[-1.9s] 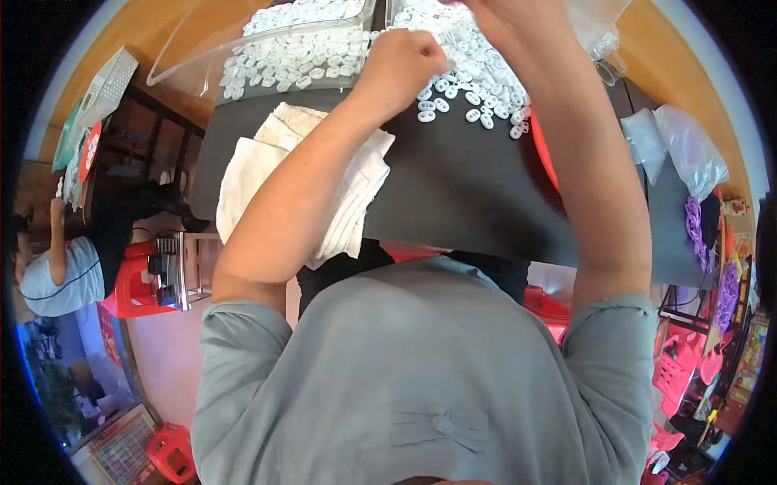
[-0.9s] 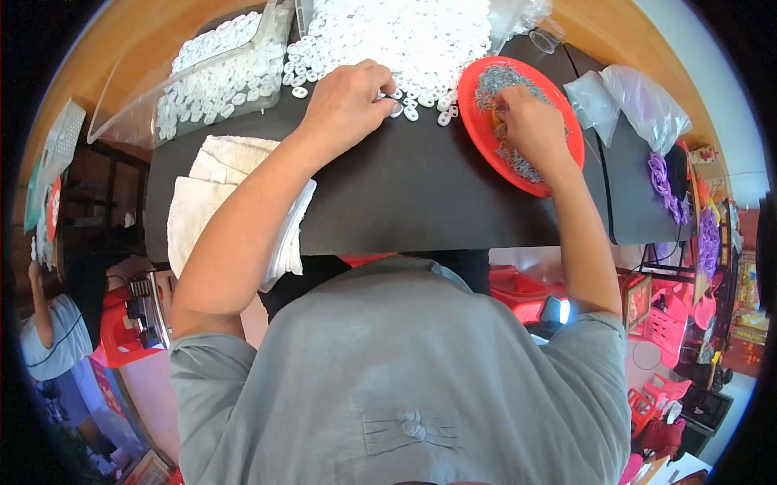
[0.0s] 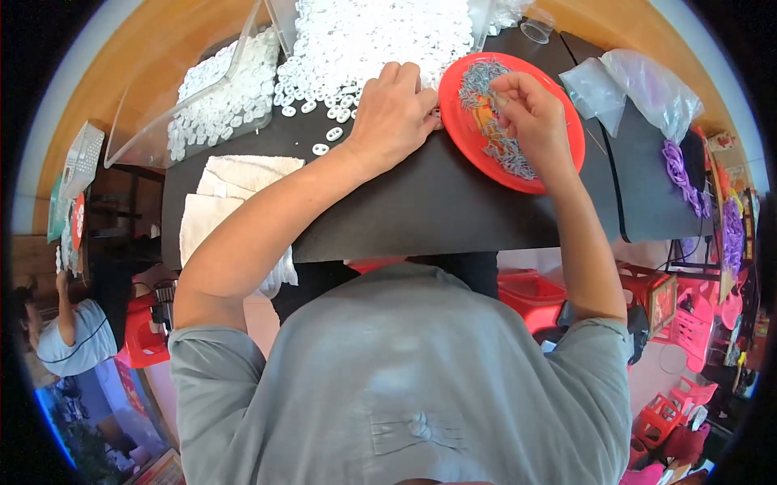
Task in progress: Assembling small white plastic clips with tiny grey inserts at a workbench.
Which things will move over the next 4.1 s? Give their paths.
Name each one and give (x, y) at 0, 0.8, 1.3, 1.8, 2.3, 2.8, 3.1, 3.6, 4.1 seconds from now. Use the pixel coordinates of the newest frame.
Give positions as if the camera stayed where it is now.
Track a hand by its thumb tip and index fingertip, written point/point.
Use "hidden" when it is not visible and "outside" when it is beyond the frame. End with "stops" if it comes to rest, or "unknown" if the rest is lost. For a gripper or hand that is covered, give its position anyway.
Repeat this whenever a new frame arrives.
small white plastic clip piece: hidden hidden (382, 80) (375, 82) (379, 85) (380, 101) (379, 102) (385, 108) hidden
left hand: (433, 120)/(433, 104) (431, 99)/(425, 88) (381, 79)/(388, 95) (366, 80)/(375, 91) (370, 83)/(378, 94) (379, 99)/(377, 106) (376, 99)/(375, 110) (379, 107)/(383, 111) (377, 108)/(379, 117)
right hand: (499, 98)/(494, 89) (504, 98)/(501, 93) (390, 77)/(389, 75) (397, 77)/(391, 72) (398, 82)/(386, 76) (493, 80)/(480, 65) (505, 108)/(499, 98) (491, 124)/(484, 117) (487, 124)/(481, 119)

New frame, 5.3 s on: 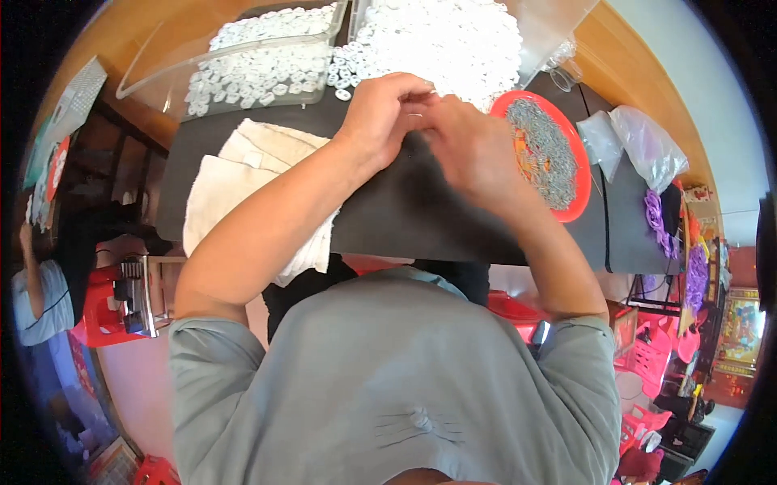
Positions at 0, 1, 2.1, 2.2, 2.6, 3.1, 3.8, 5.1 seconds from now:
left hand: (422, 80)/(430, 91) (409, 74)/(419, 87) (432, 93)/(434, 101) (434, 96)/(433, 102) (435, 97)/(434, 103) (437, 97)/(435, 103) (434, 103)/(429, 112) (429, 101)/(425, 109)
right hand: (430, 131)/(431, 122) (398, 125)/(395, 117) (456, 93)/(450, 89) (455, 95)/(449, 91) (458, 96)/(452, 94) (460, 96)/(454, 95) (450, 103)/(451, 97) (437, 97)/(435, 106)

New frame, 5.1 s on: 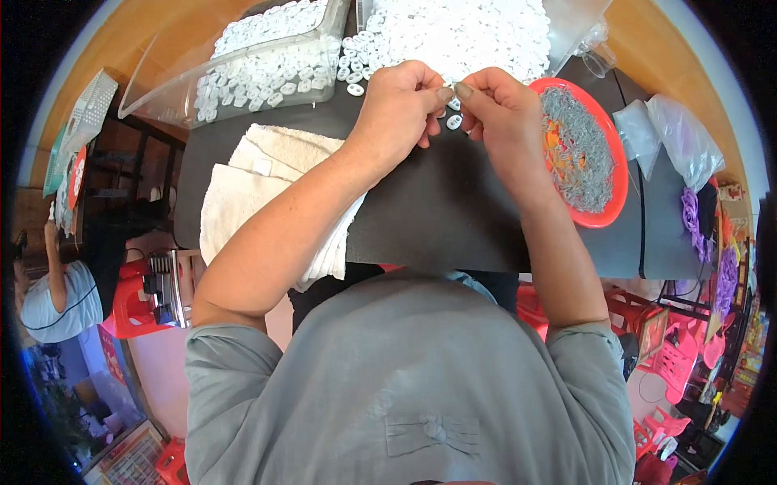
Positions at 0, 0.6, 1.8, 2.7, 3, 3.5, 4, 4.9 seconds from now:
white oval plastic clip shell: hidden (420, 108) (470, 76) (459, 70) (468, 70) (463, 85) (459, 100) (455, 101)
small white plastic clip piece: (450, 89) (419, 42) (452, 76) hidden hidden hidden hidden hidden
left hand: (449, 91)/(445, 100) (413, 46)/(408, 57) (450, 75)/(448, 83) (445, 73)/(446, 79) (460, 76)/(456, 73) (479, 106)/(469, 83) (477, 117)/(462, 97) (473, 120)/(459, 95)
right hand: (457, 87)/(456, 96) (432, 105)/(432, 99) (480, 65)/(466, 69) (474, 62)/(463, 72) (487, 64)/(476, 75) (477, 80)/(468, 99) (473, 90)/(478, 116) (471, 94)/(470, 114)

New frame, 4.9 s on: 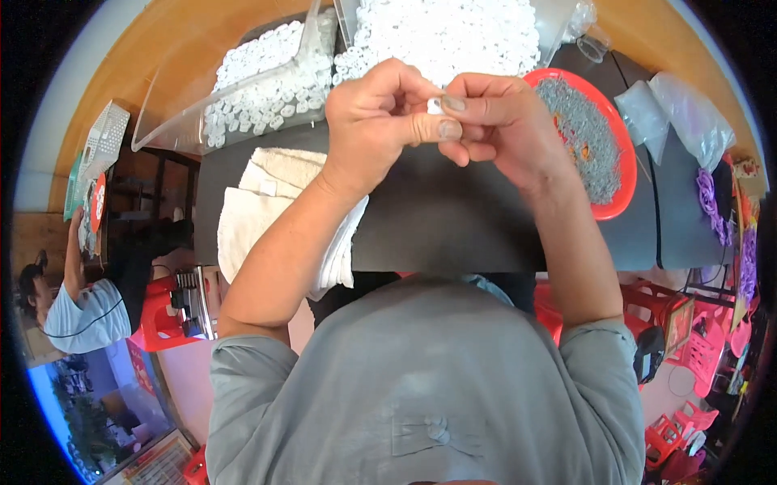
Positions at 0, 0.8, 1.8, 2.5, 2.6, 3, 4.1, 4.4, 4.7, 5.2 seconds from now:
white oval plastic clip shell: (435, 107) (447, 79) (453, 74) (454, 73) (454, 73) (448, 76) (441, 81) (434, 81) (437, 74) (438, 87)
left hand: (454, 123)/(437, 100) (436, 83)/(434, 87) (425, 85)/(427, 93) (438, 82)/(436, 91) (438, 81)/(435, 91) (438, 83)/(436, 94) (434, 82)/(431, 91) (431, 84)/(430, 94) (430, 76)/(428, 87) (447, 105)/(447, 74)
right hand: (449, 97)/(452, 117) (454, 72)/(451, 86) (462, 71)/(456, 74) (462, 69)/(457, 71) (462, 70)/(456, 71) (458, 71)/(452, 76) (451, 75)/(449, 85) (444, 77)/(445, 90) (448, 70)/(445, 81) (454, 77)/(453, 100)

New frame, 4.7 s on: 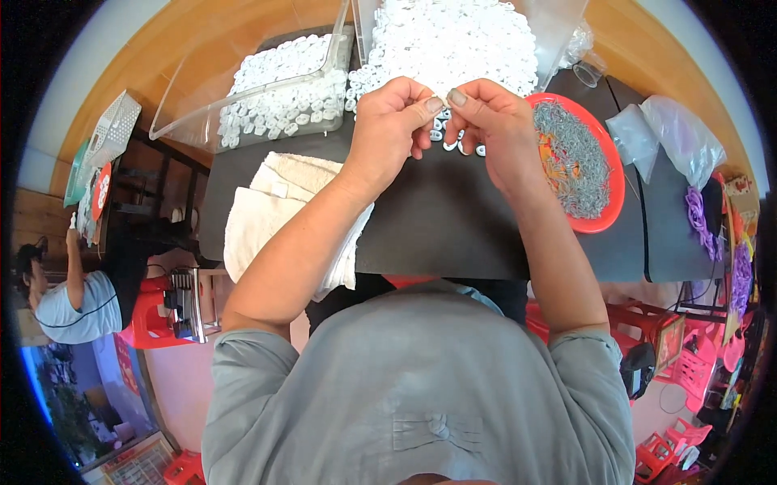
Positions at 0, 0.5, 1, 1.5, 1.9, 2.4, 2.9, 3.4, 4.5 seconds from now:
white oval plastic clip shell: (444, 97) (445, 108) (448, 122) (442, 106) hidden hidden hidden hidden hidden
left hand: (438, 99)/(436, 109) (452, 125)/(453, 97) (459, 135)/(451, 112) (453, 116)/(446, 100) (434, 99)/(420, 105) (420, 147)/(415, 128) (442, 139)/(433, 123) (448, 139)/(441, 124) (472, 150)/(470, 148)
right hand: (455, 94)/(450, 104) (460, 100)/(458, 121) (461, 111)/(462, 135) (452, 101)/(450, 120) outside (553, 138)/(557, 130) (556, 160)/(553, 154) (541, 170)/(540, 165) (540, 150)/(542, 138)

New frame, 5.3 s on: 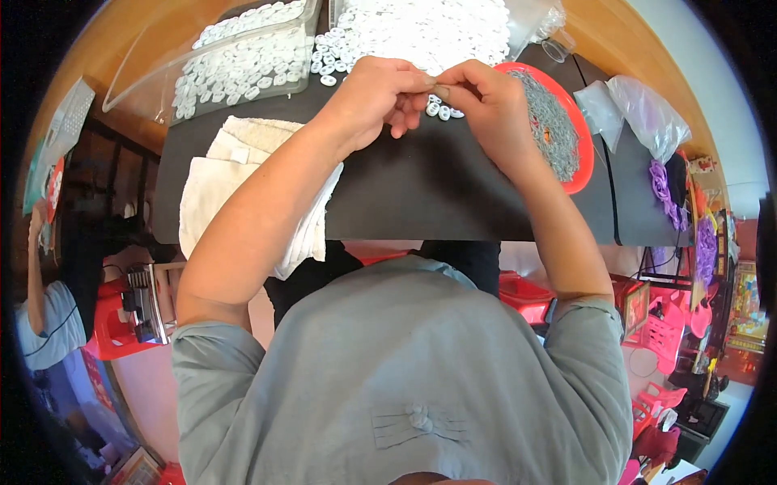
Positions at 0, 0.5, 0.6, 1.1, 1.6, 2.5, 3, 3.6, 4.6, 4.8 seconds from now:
small white plastic clip piece: (435, 85) (494, 57) (502, 53) (518, 51) (488, 64) (438, 56) (428, 57) (425, 59) (422, 61) (416, 66)
left hand: (431, 81)/(428, 96) (449, 110)/(449, 106) (460, 110)/(459, 104) (462, 109)/(463, 99) (458, 66)/(454, 73) (428, 55)/(440, 64) (421, 58)/(428, 67) (412, 52)/(414, 56) (414, 59)/(414, 62) (414, 63)/(413, 68)
right hand: (444, 87)/(448, 84) (499, 56)/(491, 58) (510, 57)/(501, 57) (525, 53)/(515, 53) (494, 64)/(487, 68) (444, 43)/(442, 44) (435, 47)/(435, 47) (435, 58)/(435, 59) (430, 60)/(433, 60) (423, 62)/(426, 61)

